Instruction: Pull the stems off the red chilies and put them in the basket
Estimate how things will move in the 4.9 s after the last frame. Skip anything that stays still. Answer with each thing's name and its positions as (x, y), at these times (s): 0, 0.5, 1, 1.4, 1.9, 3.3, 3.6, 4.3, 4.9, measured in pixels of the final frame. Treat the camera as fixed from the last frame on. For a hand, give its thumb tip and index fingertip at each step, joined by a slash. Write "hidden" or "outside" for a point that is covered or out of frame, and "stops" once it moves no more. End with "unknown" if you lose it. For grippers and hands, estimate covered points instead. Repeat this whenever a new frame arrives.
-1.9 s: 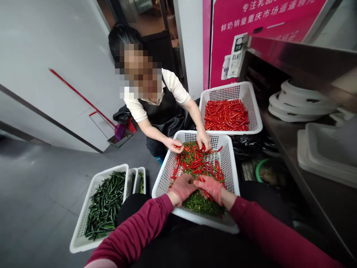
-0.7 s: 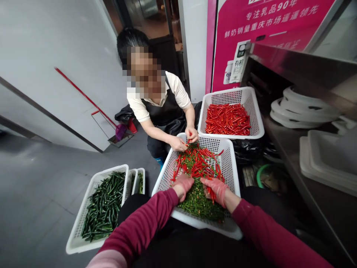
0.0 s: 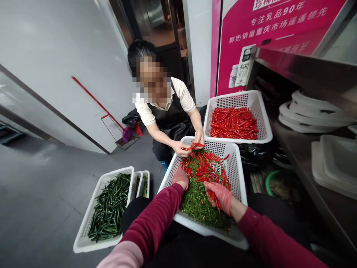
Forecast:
bunch of red chilies: (214, 197) (213, 197) (214, 187) (213, 181) (224, 186) (213, 200) (214, 193) (213, 199) (216, 196)
single red chili: hidden (179, 199) (201, 184) (202, 185) hidden hidden hidden hidden hidden
right hand: (204, 182)/(207, 189) (203, 183)/(206, 189) (205, 177)/(208, 179) (208, 178)/(211, 180) (217, 171)/(218, 177) (202, 188)/(204, 189) (205, 181)/(207, 181) (201, 193)/(203, 192) (208, 186)/(206, 186)

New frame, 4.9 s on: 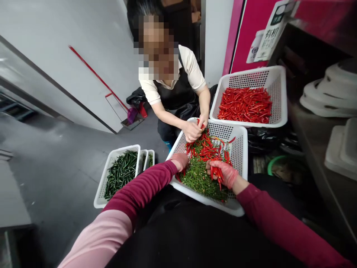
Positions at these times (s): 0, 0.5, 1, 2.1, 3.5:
bunch of red chilies: (216, 173) (212, 173) (212, 171) (216, 165) (213, 174)
right hand: (209, 164)/(207, 164) (203, 167)/(202, 166) (206, 166)/(204, 163) (208, 159)/(211, 159) (205, 168)/(203, 165)

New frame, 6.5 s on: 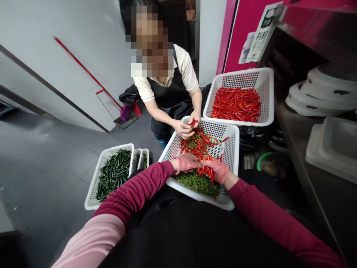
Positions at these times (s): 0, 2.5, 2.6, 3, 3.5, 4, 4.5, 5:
bunch of red chilies: hidden hidden (213, 153) (203, 160) (208, 157) (213, 155) (207, 161) (207, 165)
left hand: (204, 167)/(198, 171) (196, 167)/(196, 169) (196, 167)/(198, 167) (200, 173)/(198, 178) (193, 168)/(194, 166) (200, 167)/(200, 171) (199, 164)/(198, 171) (192, 161)/(193, 160)
right hand: (200, 163)/(198, 161) (214, 162)/(214, 160) (210, 160)/(213, 160) (195, 161)/(201, 161) unknown

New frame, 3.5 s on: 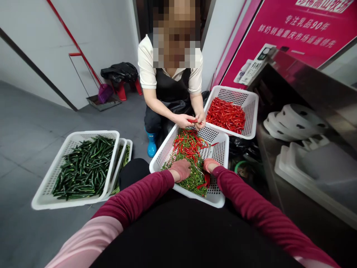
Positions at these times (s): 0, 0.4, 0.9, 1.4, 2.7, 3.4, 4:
bunch of red chilies: (205, 159) (206, 157) (205, 163) (200, 166) hidden (199, 168) (196, 174)
left hand: (188, 168)/(188, 166) (197, 167)/(195, 171) (199, 164)/(195, 171) (188, 161)/(188, 159) (192, 173)/(190, 176) (195, 161)/(192, 165) (194, 164)/(191, 170)

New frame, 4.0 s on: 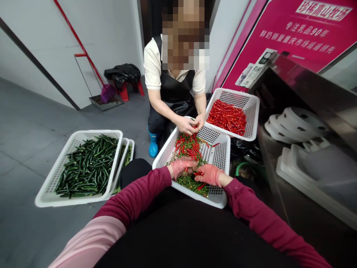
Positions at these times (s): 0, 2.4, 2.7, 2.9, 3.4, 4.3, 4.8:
bunch of red chilies: (199, 174) (239, 171) (237, 173) (232, 176) (230, 176) (225, 153) (213, 155)
single red chili: hidden (214, 177) (211, 178) (209, 179) (210, 169) hidden hidden
left hand: (197, 164)/(195, 169) (207, 181)/(203, 179) (210, 187)/(207, 184) (206, 180)/(200, 179) (213, 173)/(204, 174) (204, 157)/(205, 158) (211, 147)/(207, 149)
right hand: (196, 178)/(201, 177) (238, 157)/(238, 164) (232, 162)/(233, 164) (225, 163)/(227, 166) (222, 164)/(223, 167) (224, 144)/(225, 145) (208, 155)/(209, 153)

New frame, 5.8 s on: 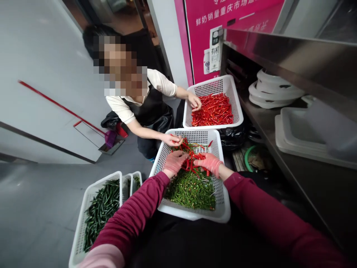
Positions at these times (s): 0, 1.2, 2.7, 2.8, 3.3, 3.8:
bunch of red chilies: (202, 162) (204, 170) (202, 173) (202, 173) (200, 177) (194, 174)
left hand: (189, 156)/(189, 158) (188, 162)/(188, 163) (189, 168)/(188, 171) (188, 167)/(188, 171) (185, 164)/(183, 171) unknown
right hand: (194, 163)/(195, 159) (196, 166)/(199, 168) (192, 172)/(193, 171) (192, 173)/(193, 171) (192, 176)/(194, 175) (187, 177)/(189, 171)

